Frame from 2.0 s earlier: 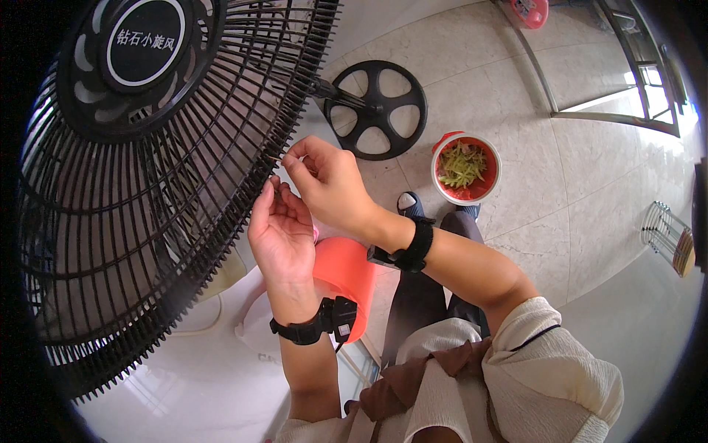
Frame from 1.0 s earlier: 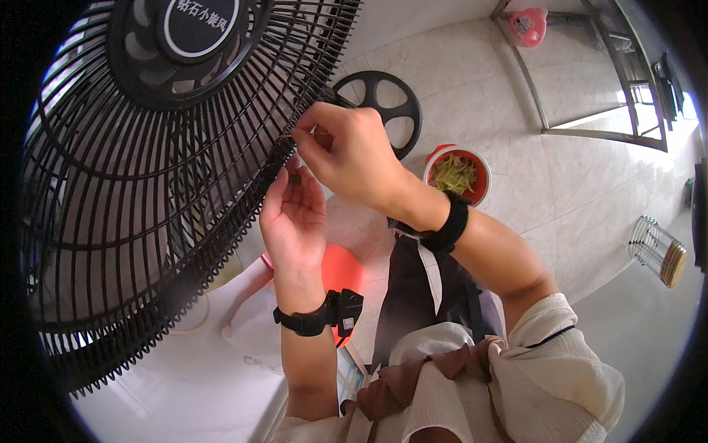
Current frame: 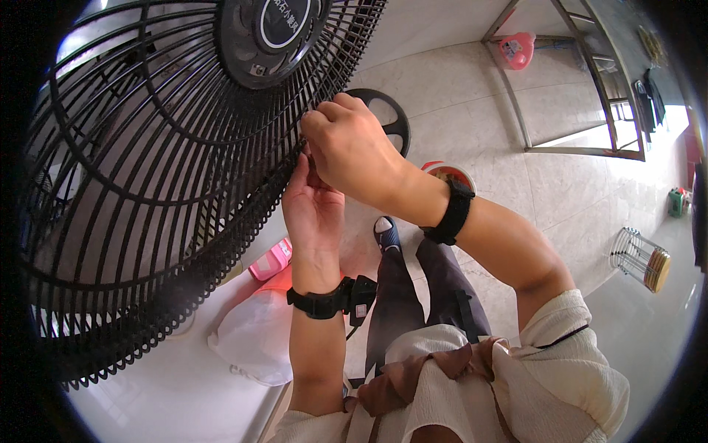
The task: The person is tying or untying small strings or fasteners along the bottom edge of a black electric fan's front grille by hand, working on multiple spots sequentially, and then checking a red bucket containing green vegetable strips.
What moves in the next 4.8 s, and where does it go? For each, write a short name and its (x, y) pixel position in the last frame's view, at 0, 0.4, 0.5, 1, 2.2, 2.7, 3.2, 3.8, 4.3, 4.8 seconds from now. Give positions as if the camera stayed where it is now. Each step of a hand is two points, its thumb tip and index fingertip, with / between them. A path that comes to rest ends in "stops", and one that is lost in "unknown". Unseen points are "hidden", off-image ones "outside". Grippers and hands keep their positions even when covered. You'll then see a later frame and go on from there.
left hand: (300, 159)/(311, 146) (300, 158)/(310, 147) (300, 157)/(311, 145) (303, 155)/(314, 143) (308, 145)/(325, 121) (314, 142)/(334, 118) (309, 145)/(320, 127) (308, 146)/(320, 134) (305, 141)/(320, 127) (307, 148)/(320, 134)
right hand: (315, 145)/(319, 141) (318, 150)/(323, 146) (317, 149)/(324, 145) (317, 152)/(324, 148) (316, 139)/(320, 135) (327, 143)/(334, 139) (319, 156)/(320, 149) (324, 118)/(324, 114) (323, 119)/(321, 120) (322, 127)/(322, 126)

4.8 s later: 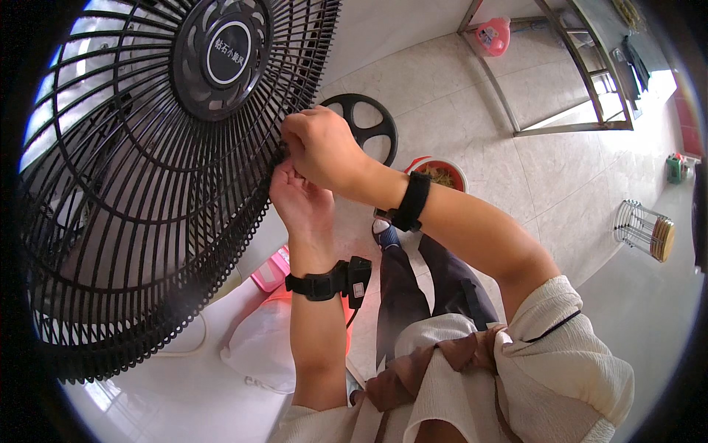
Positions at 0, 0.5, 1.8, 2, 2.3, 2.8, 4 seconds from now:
thin wooden toothpick: (291, 145) (292, 145) hidden hidden hidden hidden (458, 206)
left hand: (284, 161)/(294, 145) (284, 162)/(290, 145) (272, 168)/(284, 151) (273, 168)/(285, 149) (274, 171)/(286, 152) (275, 171)/(288, 152) (407, 186)/(424, 193)
right hand: (292, 139)/(293, 138) (299, 139)/(298, 139) (299, 156)/(297, 152) (292, 158)/(290, 154) (294, 165)/(297, 162) (296, 163)/(295, 158) (460, 214)/(460, 213)

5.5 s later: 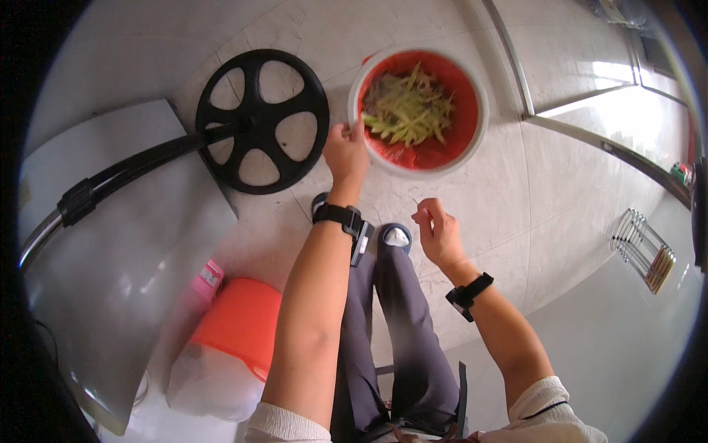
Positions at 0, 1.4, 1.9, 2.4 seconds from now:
red bucket with white rim holding green vegetable strips: (418, 111) (427, 63) stops
thin wooden toothpick: (417, 204) (453, 121) hidden hidden
left hand: (356, 123)/(351, 131) (390, 78)/(383, 56) (494, 87)/(473, 81) unknown
right hand: (421, 213)/(420, 211) (451, 136)/(451, 124) (542, 140)/(534, 139) unknown

